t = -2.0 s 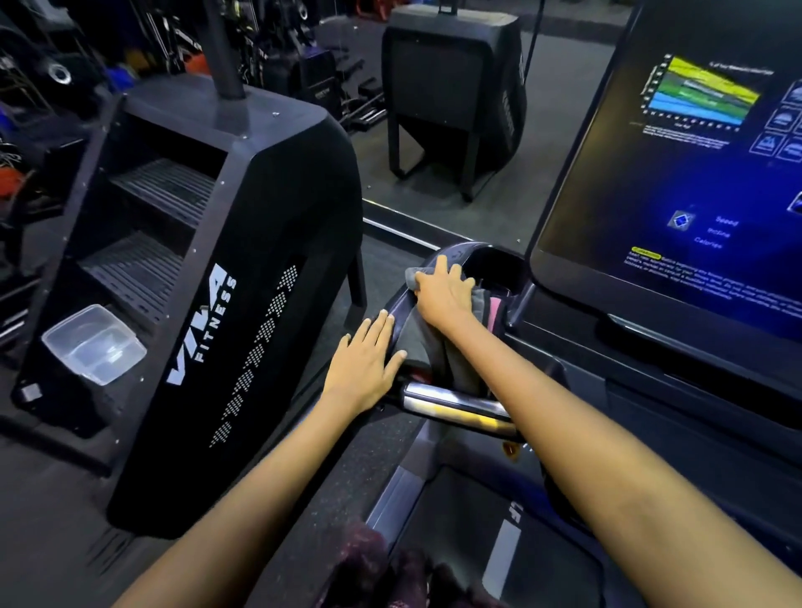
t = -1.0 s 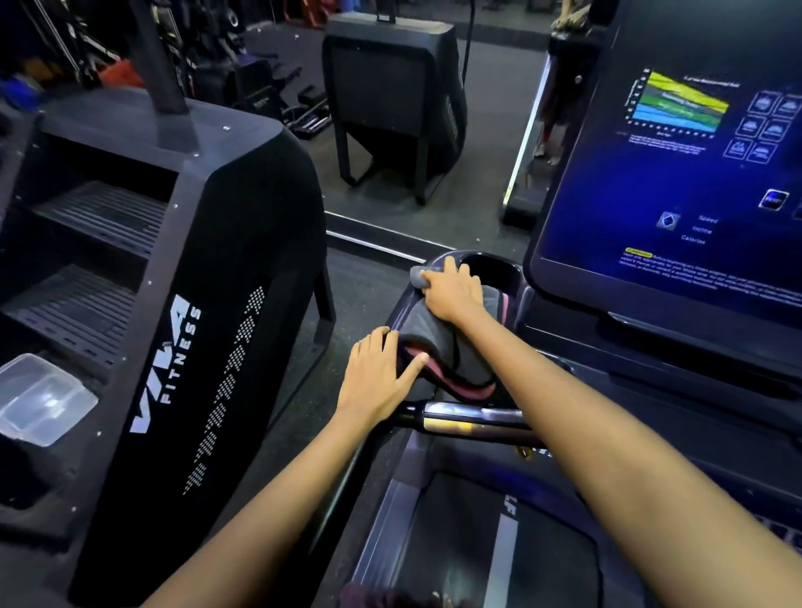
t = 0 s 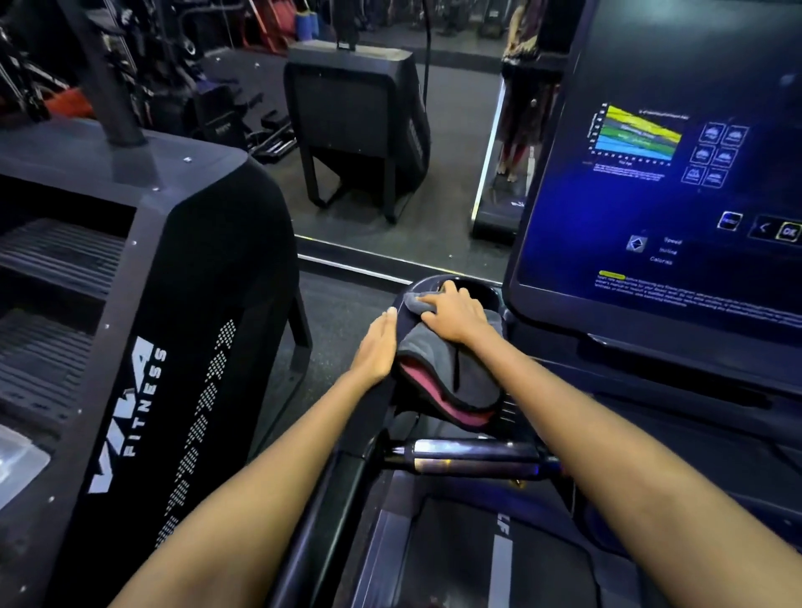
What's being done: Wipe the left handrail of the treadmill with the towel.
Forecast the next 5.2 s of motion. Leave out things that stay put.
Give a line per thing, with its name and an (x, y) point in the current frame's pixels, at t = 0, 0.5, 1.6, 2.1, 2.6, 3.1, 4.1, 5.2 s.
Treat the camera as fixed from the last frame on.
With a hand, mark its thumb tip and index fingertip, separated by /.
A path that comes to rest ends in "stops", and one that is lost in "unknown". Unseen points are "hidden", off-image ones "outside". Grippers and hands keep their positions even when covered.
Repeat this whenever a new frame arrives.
gray and pink towel: (449, 357) (452, 345) (450, 342) (450, 324) (453, 337) (450, 390) (503, 362) (516, 374)
left hand: (397, 304)/(395, 318) (403, 333)/(393, 301) (405, 371)/(384, 324) (407, 368)/(385, 324) (403, 372)/(385, 325) (386, 368)/(383, 324) (396, 343)/(388, 329) (395, 343)/(388, 330)
right hand: (427, 311)/(419, 297) (436, 299)/(427, 284) (429, 296)/(428, 283) (466, 285)/(480, 274) (467, 314)/(482, 303) (469, 339)/(478, 336) (457, 385)/(474, 395) (479, 410)/(471, 419)

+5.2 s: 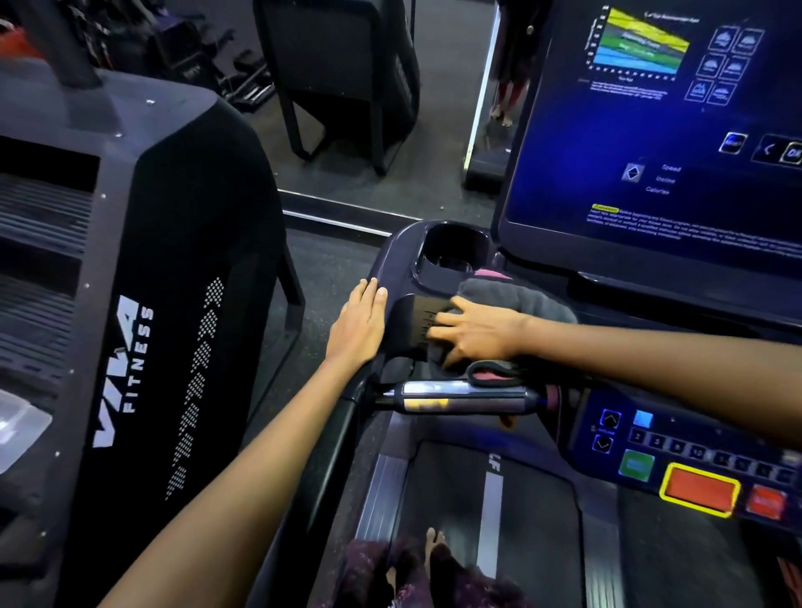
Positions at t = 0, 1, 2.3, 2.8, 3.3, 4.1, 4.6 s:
gray and pink towel: (504, 317) (539, 324) (391, 432) (403, 421) (400, 421) (488, 432) (527, 436)
right hand: (467, 354)/(459, 363) (488, 340)/(490, 343) (404, 366)/(403, 352) (375, 360)/(390, 374) (383, 353)/(407, 360) (435, 417)/(455, 379) (503, 424)/(519, 380)

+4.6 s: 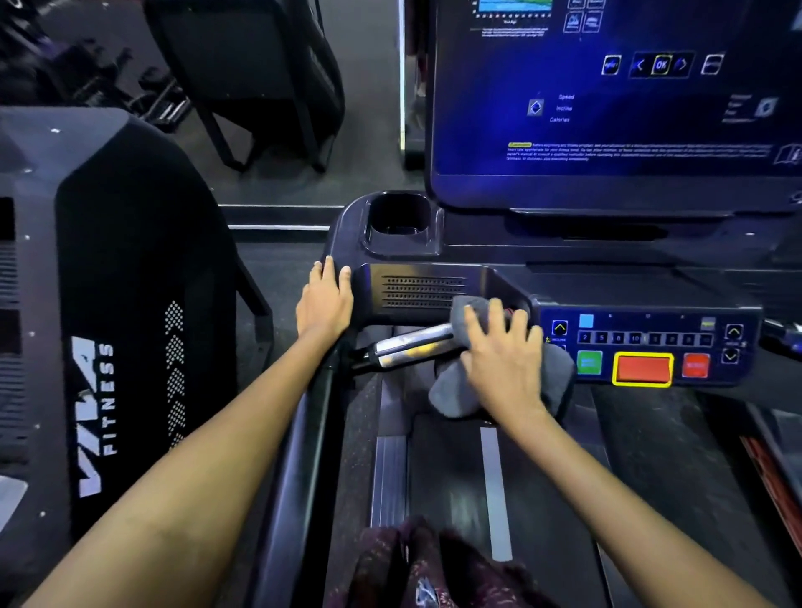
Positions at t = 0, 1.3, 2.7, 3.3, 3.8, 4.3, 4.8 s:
gray and pink towel: (495, 364) (449, 384) (498, 221) (490, 238) (429, 264) (449, 260) (424, 284)
right hand: (473, 359)/(479, 316) (428, 377)/(425, 334) (463, 283)/(464, 276) (457, 295)/(457, 298) (383, 230)/(382, 229) (391, 237)/(391, 231) (386, 267)/(393, 244)

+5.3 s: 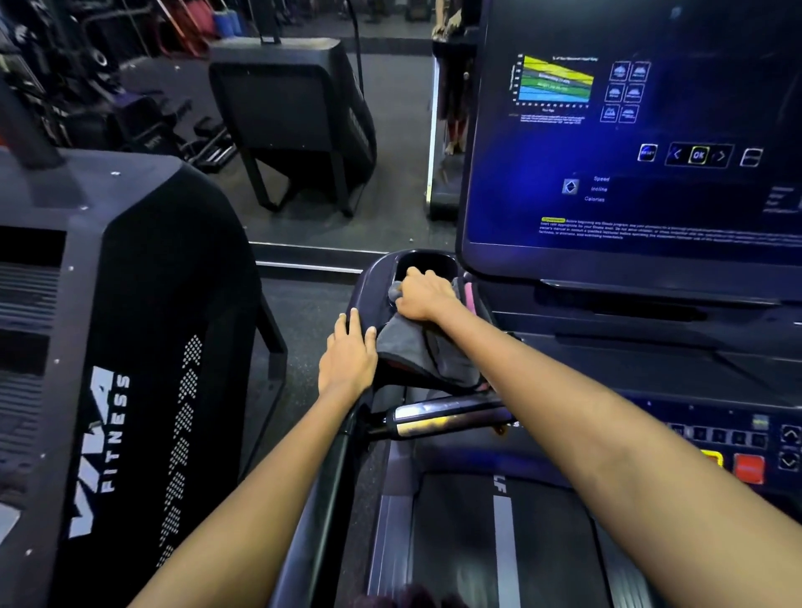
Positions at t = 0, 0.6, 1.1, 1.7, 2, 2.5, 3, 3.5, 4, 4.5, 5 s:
gray and pink towel: (432, 333) (487, 302) (471, 329) (435, 337) (432, 335) (431, 338) (422, 317) (424, 305) (425, 302) (413, 303) (424, 320)
left hand: (369, 326)/(351, 308) (366, 328)/(351, 309) (368, 327)/(351, 309) (376, 330)/(353, 307) (372, 331)/(353, 306) (375, 303)/(362, 292) (375, 295)/(368, 270) (378, 287)/(369, 270) (379, 288)/(369, 271) (376, 290)/(368, 270) (377, 301)/(368, 269)
right hand: (402, 296)/(407, 286) (423, 309)/(426, 294) (422, 299)/(423, 290) (408, 294)/(409, 294) (399, 295)/(404, 283) (410, 291)/(413, 291) (411, 280)/(416, 280) (389, 286)/(409, 284) (419, 267)/(421, 264) (414, 263)/(424, 262) (399, 268)/(411, 274)

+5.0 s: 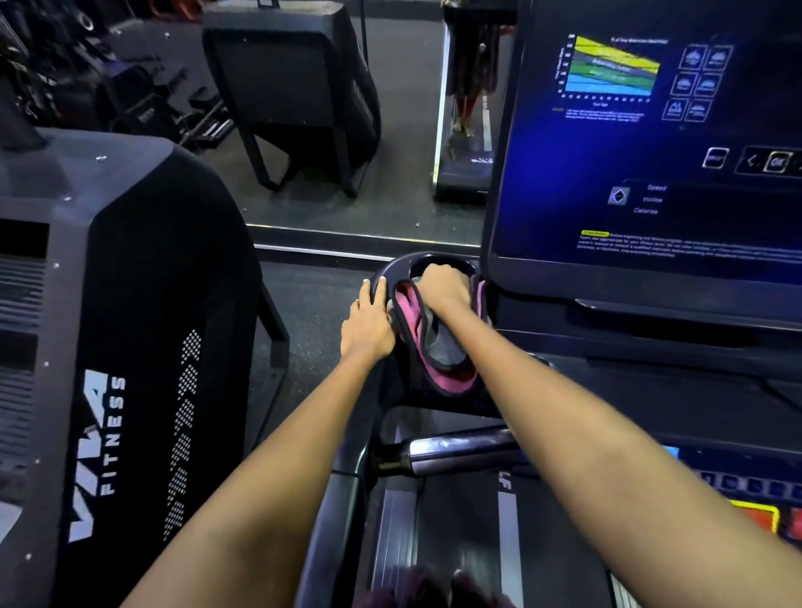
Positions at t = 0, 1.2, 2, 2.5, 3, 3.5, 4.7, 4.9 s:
gray and pink towel: (439, 333) (441, 310) (431, 326) (417, 345) (406, 388) (394, 413) (389, 494) (387, 568)
left hand: (388, 313)/(378, 276) (389, 301)/(379, 278) (394, 340)/(358, 304) (392, 393)/(345, 343) (269, 398)/(315, 402) (298, 486)/(309, 474) outside outside
right hand: (412, 276)/(425, 282) (446, 266)/(463, 256) (393, 303)/(388, 280) (378, 323)/(359, 306) (372, 363)/(341, 358) (360, 393)/(326, 391) (321, 517)/(301, 506) (315, 598)/(286, 584)

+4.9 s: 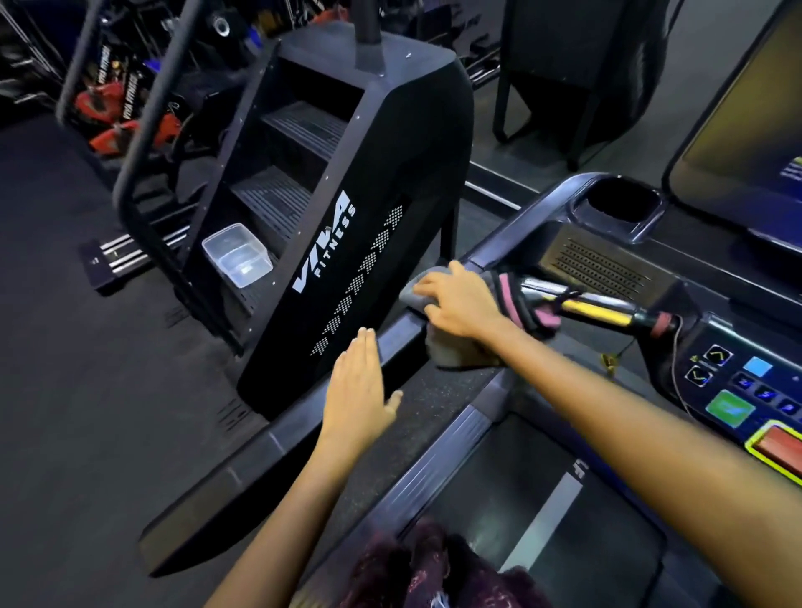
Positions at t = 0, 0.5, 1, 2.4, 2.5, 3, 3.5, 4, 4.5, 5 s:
gray and pink towel: (476, 320) (423, 373) (383, 412) (279, 518) (265, 532) (202, 586) (237, 550) (279, 516) (291, 505) (328, 466)
left hand: (401, 385)/(367, 324) (315, 496)/(290, 417) (277, 505)/(274, 420) (202, 518)/(229, 459) (205, 517)/(234, 457) (241, 550)/(261, 452) (239, 538)/(263, 447) (239, 545)/(265, 448) (304, 477)/(322, 399) (308, 477)/(321, 397)
right hand: (433, 300)/(419, 291) (387, 333)/(374, 321) (344, 374)/(335, 357) (273, 522)/(287, 458) (264, 531)/(284, 472) (219, 550)/(258, 504) (249, 509)/(294, 466) (282, 470)/(324, 438) (309, 464)/(349, 424) (340, 420)/(374, 395)

